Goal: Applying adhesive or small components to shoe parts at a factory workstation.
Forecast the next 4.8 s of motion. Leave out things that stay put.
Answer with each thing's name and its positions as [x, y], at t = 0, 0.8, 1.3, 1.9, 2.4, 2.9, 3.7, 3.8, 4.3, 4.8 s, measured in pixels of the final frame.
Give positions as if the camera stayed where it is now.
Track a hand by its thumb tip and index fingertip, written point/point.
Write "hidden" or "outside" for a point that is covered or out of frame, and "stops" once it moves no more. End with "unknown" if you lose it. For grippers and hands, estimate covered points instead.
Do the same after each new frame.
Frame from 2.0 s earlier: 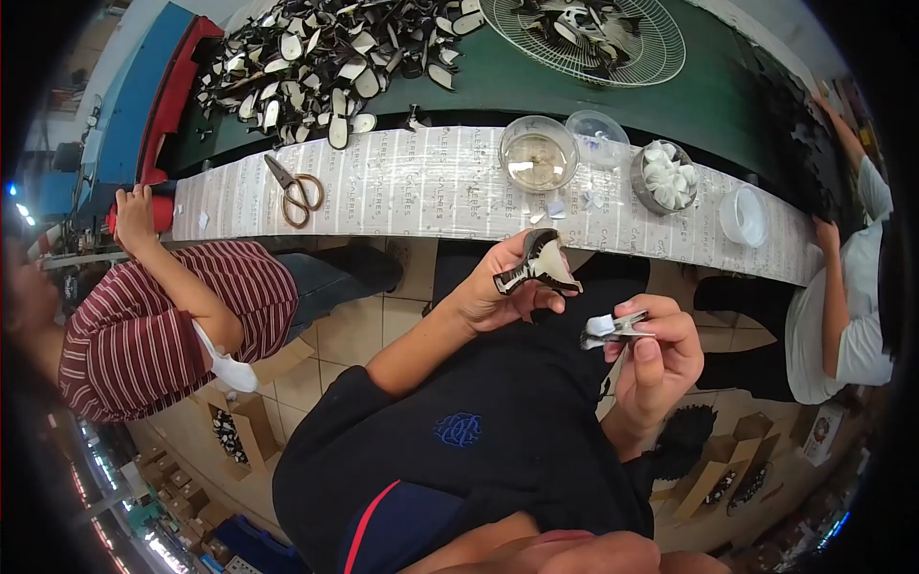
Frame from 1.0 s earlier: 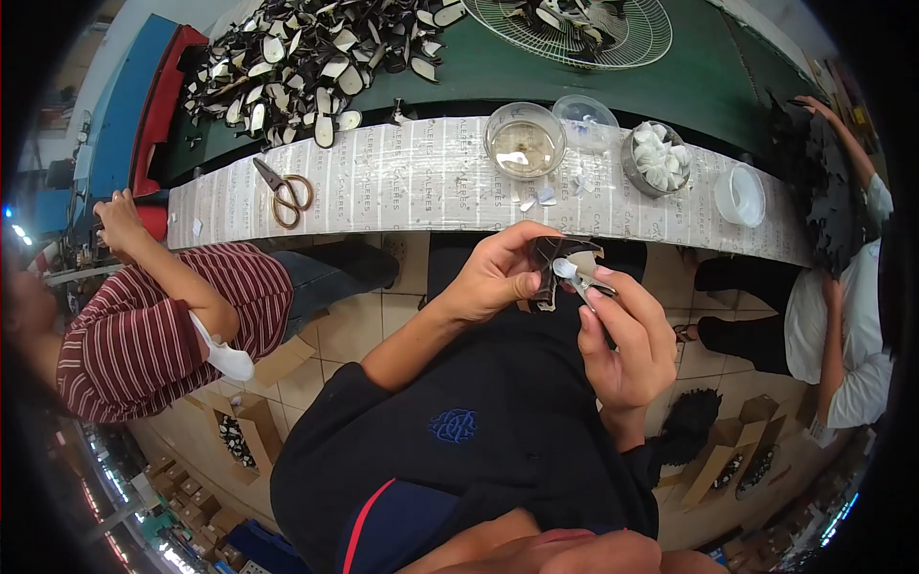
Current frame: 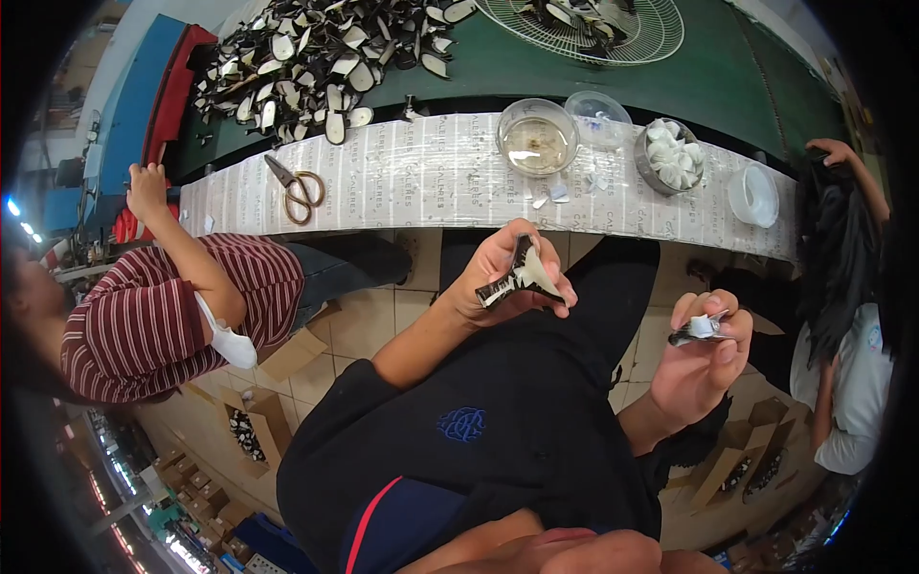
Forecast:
metal clip with white pad: [699, 330] [657, 295] [641, 282] [611, 272] [632, 257] [671, 270] [620, 272] [613, 275] [652, 277] [621, 274]
black shoe heel: [524, 274] [589, 264] [588, 265] [584, 268] [592, 268] [587, 268] [583, 270] [582, 268] [584, 262] [583, 254]
left hand: [489, 277]/[530, 249] [572, 278]/[580, 243] [567, 280]/[576, 253] [575, 285]/[578, 257] [574, 282]/[575, 259] [567, 275]/[567, 260] [570, 294]/[578, 262] [571, 287]/[570, 261] [565, 271]/[567, 254] [564, 261]/[560, 250]
right hand: [728, 351]/[717, 333] [668, 315]/[684, 311] [649, 309]/[669, 305] [615, 296]/[638, 293] [625, 286]/[646, 284] [674, 292]/[694, 294] [619, 295]/[645, 296] [614, 298]/[638, 297] [654, 299]/[675, 301] [620, 297]/[643, 298]

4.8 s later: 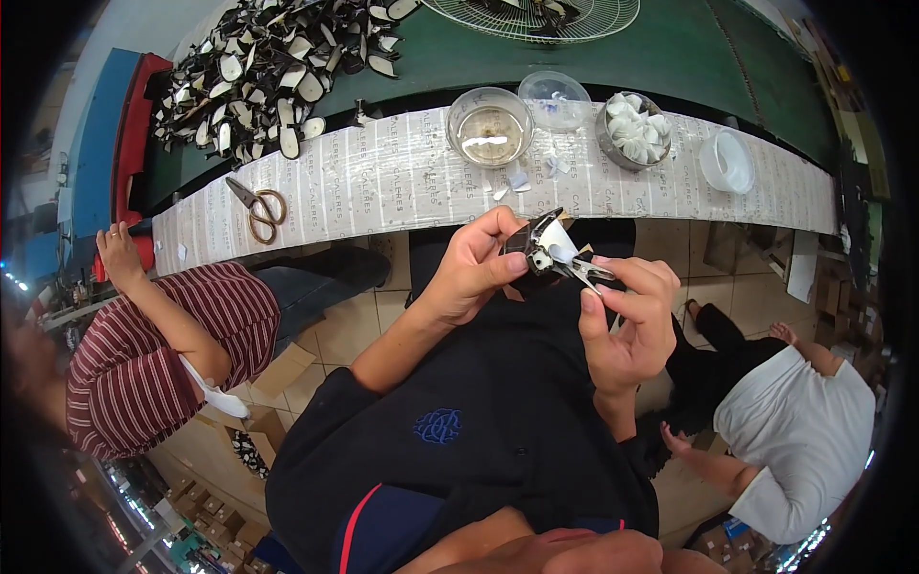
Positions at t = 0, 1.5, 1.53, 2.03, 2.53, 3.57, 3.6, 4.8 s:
metal clip with white pad: [582, 267] [621, 255] [617, 253] [577, 262] [675, 258] [642, 240] stops
left hand: [519, 259]/[518, 246] [520, 245]/[521, 243] [520, 245]/[521, 242] [520, 246]/[518, 241] [510, 247]/[523, 250] [344, 68]/[338, 57] [346, 65]/[339, 50] [326, 68]/[318, 64]
right hand: [583, 291]/[607, 291] [620, 274]/[642, 279] [616, 277]/[638, 281] [575, 282]/[598, 279] [693, 283]/[702, 282] [668, 254]/[662, 253] [663, 253]/[658, 252] [653, 255]/[649, 254]

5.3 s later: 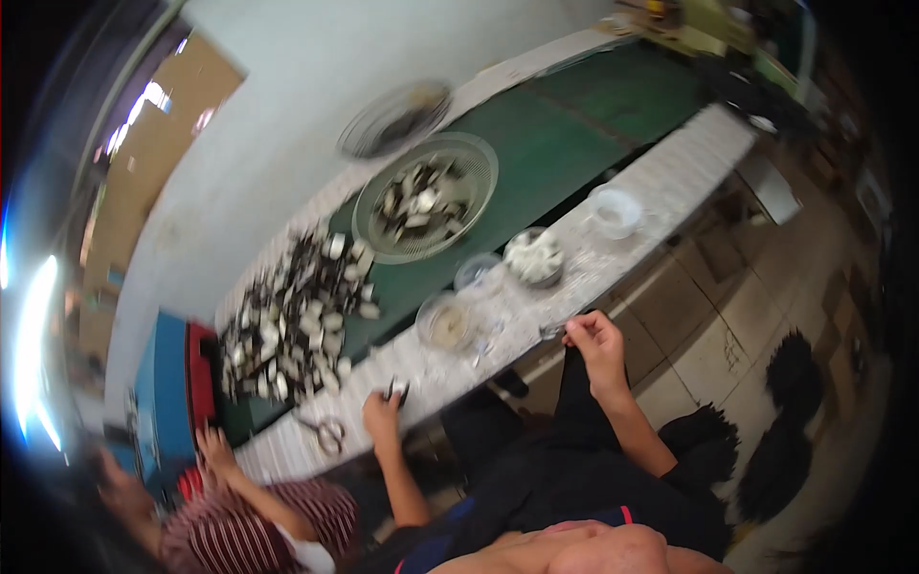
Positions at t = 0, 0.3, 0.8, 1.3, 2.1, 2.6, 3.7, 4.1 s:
metal clip with white pad: [554, 331] [533, 335] [489, 358] [491, 365] [484, 389] [477, 394] [481, 384] [486, 370]
black shoe heel: [395, 395] [390, 387] [417, 378] [449, 383] [473, 392] stops
left hand: [394, 394]/[382, 396] [392, 388]/[384, 385] [406, 388]/[408, 377] [429, 388]/[446, 377] [464, 404]/[471, 385] [467, 407]/[473, 387] [474, 409]/[474, 402] [476, 405]/[476, 397]
right hand: [571, 324]/[571, 327] [551, 342]/[554, 339] [507, 356]/[504, 349] [508, 358]/[506, 354] [498, 391]/[497, 381] [491, 403]/[486, 391] [497, 394]/[494, 381] [497, 382]/[495, 368]

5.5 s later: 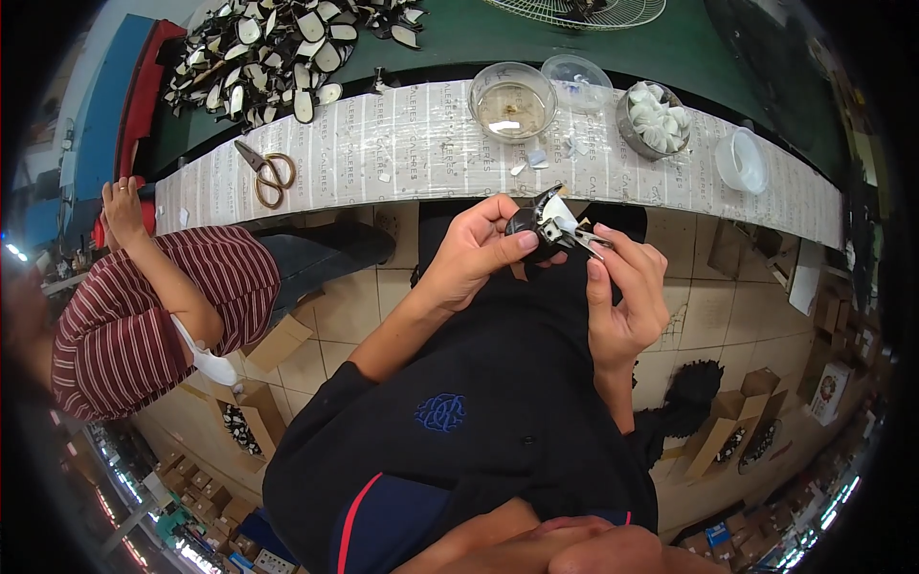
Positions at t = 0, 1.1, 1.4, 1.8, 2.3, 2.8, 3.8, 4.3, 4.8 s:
metal clip with white pad: [582, 237] [593, 234] [613, 223] [644, 225] [673, 242] [669, 234] [652, 241] [671, 243] [652, 228]
black shoe heel: [541, 227] [541, 228] [544, 226] [549, 207] hidden hidden hidden hidden hidden
black shoe heel: hidden hidden hidden hidden hidden hidden [369, 137] [388, 198] [448, 228]
left hand: [529, 234]/[523, 230] [524, 230]/[522, 231] [521, 227]/[521, 229] [533, 221]/[533, 212] outside [352, 55]/[345, 32] [341, 155]/[362, 132] [386, 222]/[371, 189] [456, 241]/[438, 208]
right hand: [588, 260]/[601, 245] [603, 257]/[615, 242] [626, 247]/[634, 233] [661, 248]/[665, 234] [697, 263]/[691, 248] [683, 258]/[676, 244] [663, 263]/[662, 257] [676, 266]/[672, 257] [667, 252]/[661, 237]

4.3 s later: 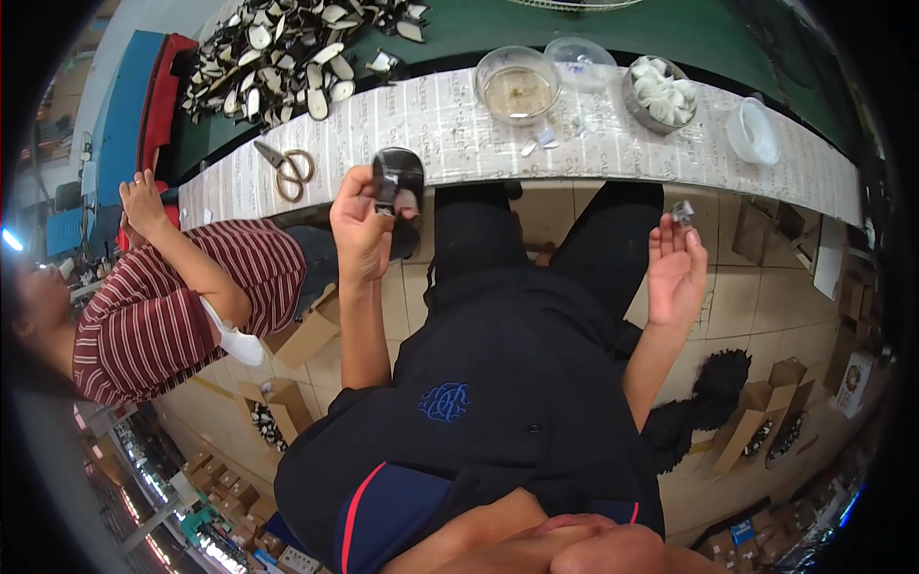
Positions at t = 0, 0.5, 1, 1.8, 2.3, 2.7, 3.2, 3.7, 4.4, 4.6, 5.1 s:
metal clip with white pad: [684, 215] [661, 199] [613, 230] [595, 242] [632, 213] [606, 214] [606, 210] [620, 197] [628, 204] [609, 208] [606, 225]
black shoe heel: [398, 181] [460, 209] [550, 214] [572, 214] [573, 206] [566, 210] [566, 210] [571, 208] [569, 212] stops
left hand: [397, 203]/[382, 174] [467, 221]/[449, 191] [541, 233]/[555, 188] [554, 229]/[574, 187] [562, 224]/[576, 183] [563, 235]/[575, 190] [563, 237]/[576, 194] [561, 231]/[574, 194] [555, 227]/[568, 197] [558, 234]/[570, 198] [563, 244]/[575, 204]
right hand: [690, 238]/[685, 230] [678, 223]/[672, 209] [624, 251]/[636, 237] [597, 264]/[612, 248] [631, 243]/[656, 241] [608, 237]/[630, 238] [603, 232]/[626, 233] [618, 222]/[637, 225] [628, 231]/[647, 232] [610, 232]/[632, 232] [604, 247]/[628, 246]

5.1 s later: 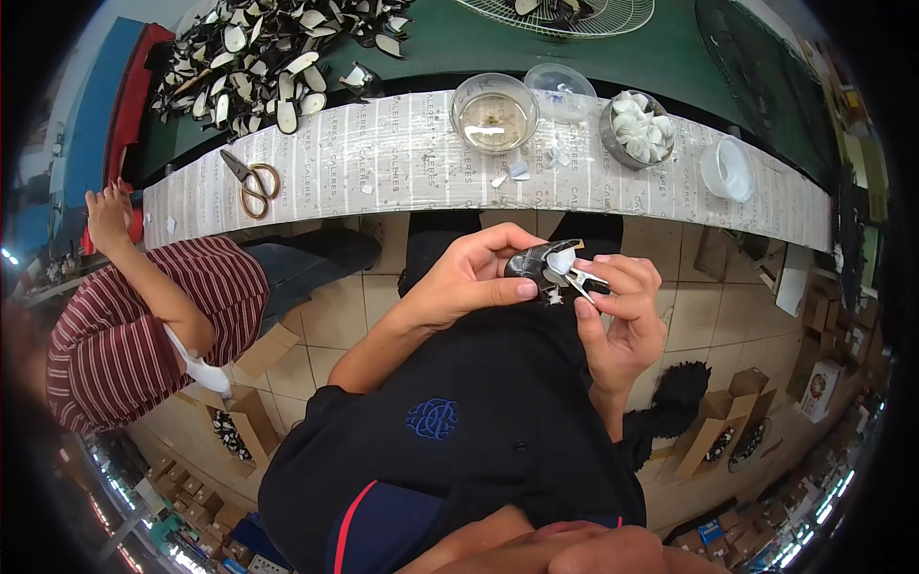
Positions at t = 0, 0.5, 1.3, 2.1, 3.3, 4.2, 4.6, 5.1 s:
metal clip with white pad: [577, 276] [576, 275] [597, 248] [580, 268] [596, 262] [615, 257] [605, 250] [614, 248]
black shoe heel: [541, 265] [541, 264] [546, 261] [540, 248] [535, 246] stops
left hand: [533, 293]/[547, 249] [532, 290]/[547, 248] [537, 286]/[550, 244] [531, 257]/[543, 237] [524, 251]/[538, 232] [525, 241]/[541, 230] stops
right hand: [573, 295]/[598, 298] [573, 297]/[594, 299] [591, 271]/[611, 272] [582, 285]/[601, 287] [596, 281]/[616, 282] [618, 276]/[636, 276] [605, 269]/[623, 269] [609, 265]/[628, 265]

